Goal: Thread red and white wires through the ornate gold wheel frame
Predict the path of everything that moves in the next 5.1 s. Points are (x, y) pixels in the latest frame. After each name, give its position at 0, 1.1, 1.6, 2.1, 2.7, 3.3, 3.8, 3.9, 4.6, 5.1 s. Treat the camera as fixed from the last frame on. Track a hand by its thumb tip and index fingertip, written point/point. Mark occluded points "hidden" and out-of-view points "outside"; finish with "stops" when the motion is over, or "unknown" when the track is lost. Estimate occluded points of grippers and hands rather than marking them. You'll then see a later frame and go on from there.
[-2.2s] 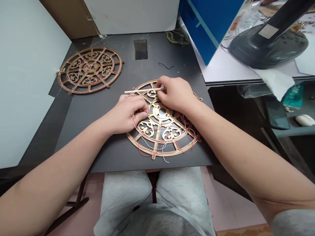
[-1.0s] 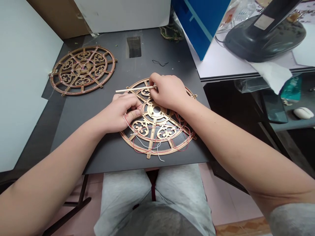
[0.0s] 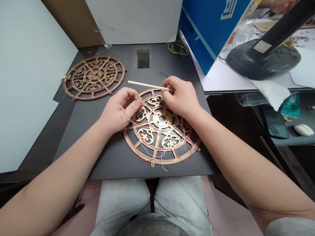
ornate gold wheel frame: (162, 123) (161, 123) (161, 124) (161, 124) (162, 124) (161, 123) (160, 123) (160, 123) (145, 119) (143, 118)
thin pale stick tool: (149, 85) (152, 84) (160, 73) (166, 69) (168, 67) (171, 64) (159, 69) (160, 67) (162, 90) (173, 37)
twisted red and white wire: (126, 115) (118, 108) (86, 103) (74, 86) (129, 62) (151, 78) (144, 79) stops
left hand: (144, 102)/(139, 101) (131, 90)/(130, 91) (89, 66)/(87, 75) (60, 58)/(49, 59) (111, 30)/(112, 26) (139, 66)/(140, 51) (145, 93)/(147, 92) (148, 104)/(151, 102) (137, 101)/(145, 99) (133, 100)/(145, 98)
right hand: (166, 92)/(162, 91) (162, 87)/(160, 89) (169, 81)/(167, 84) (172, 78)/(171, 82) (174, 78)/(173, 81) (174, 76)/(175, 74) (172, 79)/(170, 81) (172, 79)/(171, 81) (164, 97)/(166, 99) (178, 66)/(173, 50)

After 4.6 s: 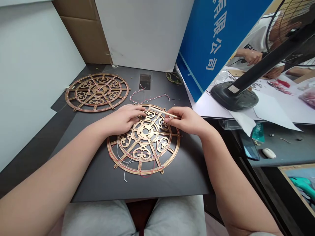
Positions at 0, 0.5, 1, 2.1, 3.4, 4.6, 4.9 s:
ornate gold wheel frame: (145, 136) (143, 135) (141, 135) (139, 134) stops
thin pale stick tool: (163, 112) (175, 76) (175, 100) (166, 104) (162, 106) (169, 98) (157, 105)
left hand: (139, 119)/(146, 117) (136, 117)/(146, 116) (153, 128)/(149, 131) (159, 135)/(153, 136) (158, 134)/(157, 135) (154, 140)/(151, 140) (154, 143)/(153, 143)
right hand: (164, 118)/(166, 120) (177, 96)/(174, 84) (172, 96)/(169, 101) (159, 103)/(158, 106) (156, 106)/(154, 108) (163, 101)/(159, 103) (158, 109)/(152, 108)

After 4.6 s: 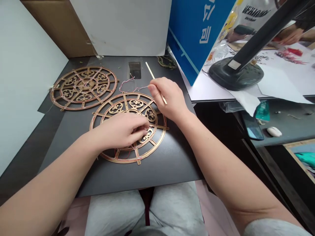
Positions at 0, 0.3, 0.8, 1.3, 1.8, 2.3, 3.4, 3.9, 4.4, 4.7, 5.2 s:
thin pale stick tool: (156, 83) (146, 94) (135, 96) stops
red and white wire pair: (147, 130) (147, 132) (146, 129) (145, 121) (142, 123) stops
left hand: (146, 131)/(143, 132) (146, 134)/(146, 135) (145, 130)/(145, 132) (144, 117)/(143, 119) (149, 132)/(155, 122) (151, 136)/(155, 123) stops
right hand: (151, 88)/(148, 91) (148, 99)/(142, 98) (152, 105)/(139, 100) (146, 126)/(145, 125) (148, 121)/(151, 124) (148, 120)/(152, 123) (143, 120)/(148, 122) (143, 119)/(147, 121) (144, 119)/(148, 122) (145, 119)/(150, 123) (146, 118)/(150, 122)

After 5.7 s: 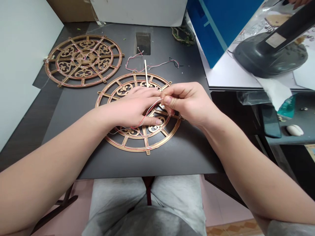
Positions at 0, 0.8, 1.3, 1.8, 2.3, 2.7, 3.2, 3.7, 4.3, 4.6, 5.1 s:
red and white wire pair: (153, 104) (171, 74) (167, 87) (169, 81) (165, 72) (162, 75) (162, 75) (169, 56) (169, 51) (168, 49) (171, 51)
left hand: (161, 124)/(165, 109) (163, 123)/(167, 97) (163, 123)/(168, 98) (163, 122)/(168, 99) (163, 123)/(169, 98) (163, 123)/(168, 101) (164, 123)/(169, 101) (164, 123)/(169, 100) (163, 121)/(169, 111) (167, 119)/(171, 114) (167, 116)/(166, 116)
right hand: (159, 100)/(163, 105) (172, 76)/(172, 85) (163, 99)/(171, 101) (170, 94)/(170, 97) (167, 78)/(172, 87) (168, 79)/(170, 88) (169, 77)/(172, 88) (174, 70)/(176, 84) (173, 71)/(178, 83) (173, 71)/(178, 83) (175, 70)/(176, 84)

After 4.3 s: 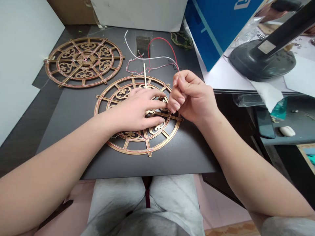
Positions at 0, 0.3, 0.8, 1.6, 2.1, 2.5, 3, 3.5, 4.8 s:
red and white wire pair: (169, 54) (169, 53) (172, 55) (165, 86) (167, 114) (169, 107) stops
left hand: (163, 121)/(169, 112) (167, 119)/(171, 115) (167, 117)/(166, 116) (166, 118)/(167, 117) (166, 117)/(168, 116) (163, 124)/(171, 115) (163, 124)/(171, 117) (163, 124)/(171, 116) (159, 131)/(170, 116)
right hand: (174, 73)/(178, 85) (173, 73)/(178, 85) (175, 72)/(175, 86) (179, 72)/(182, 90) (166, 123)/(169, 126) (170, 124)/(173, 126) (168, 123)/(172, 127) (166, 124)/(170, 128) (170, 127)/(170, 132)

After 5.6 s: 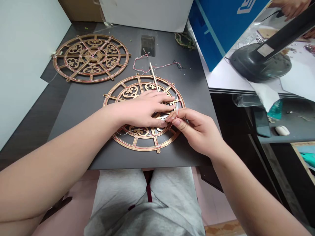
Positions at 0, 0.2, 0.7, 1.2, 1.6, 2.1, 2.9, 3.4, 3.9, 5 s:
red and white wire pair: (177, 102) (176, 98) (178, 88) (163, 96) (161, 96) (162, 97) (161, 96) (164, 90) (164, 60) (166, 74)
left hand: (167, 125)/(176, 113) (169, 125)/(176, 113) (167, 127)/(177, 114) (165, 127)/(167, 118) (165, 127)/(164, 119) (165, 127)/(163, 120) (165, 126)/(166, 119) (165, 127)/(168, 120) (162, 117)/(170, 120) (154, 115)/(153, 117)
right hand: (173, 121)/(170, 124) (172, 116)/(170, 122) (180, 102)/(175, 109) (163, 104)/(170, 116) (163, 105)/(170, 118) (162, 104)/(171, 118) (161, 103)/(171, 116) (163, 92)/(171, 106) (173, 76)/(177, 89) (180, 66)/(172, 82)

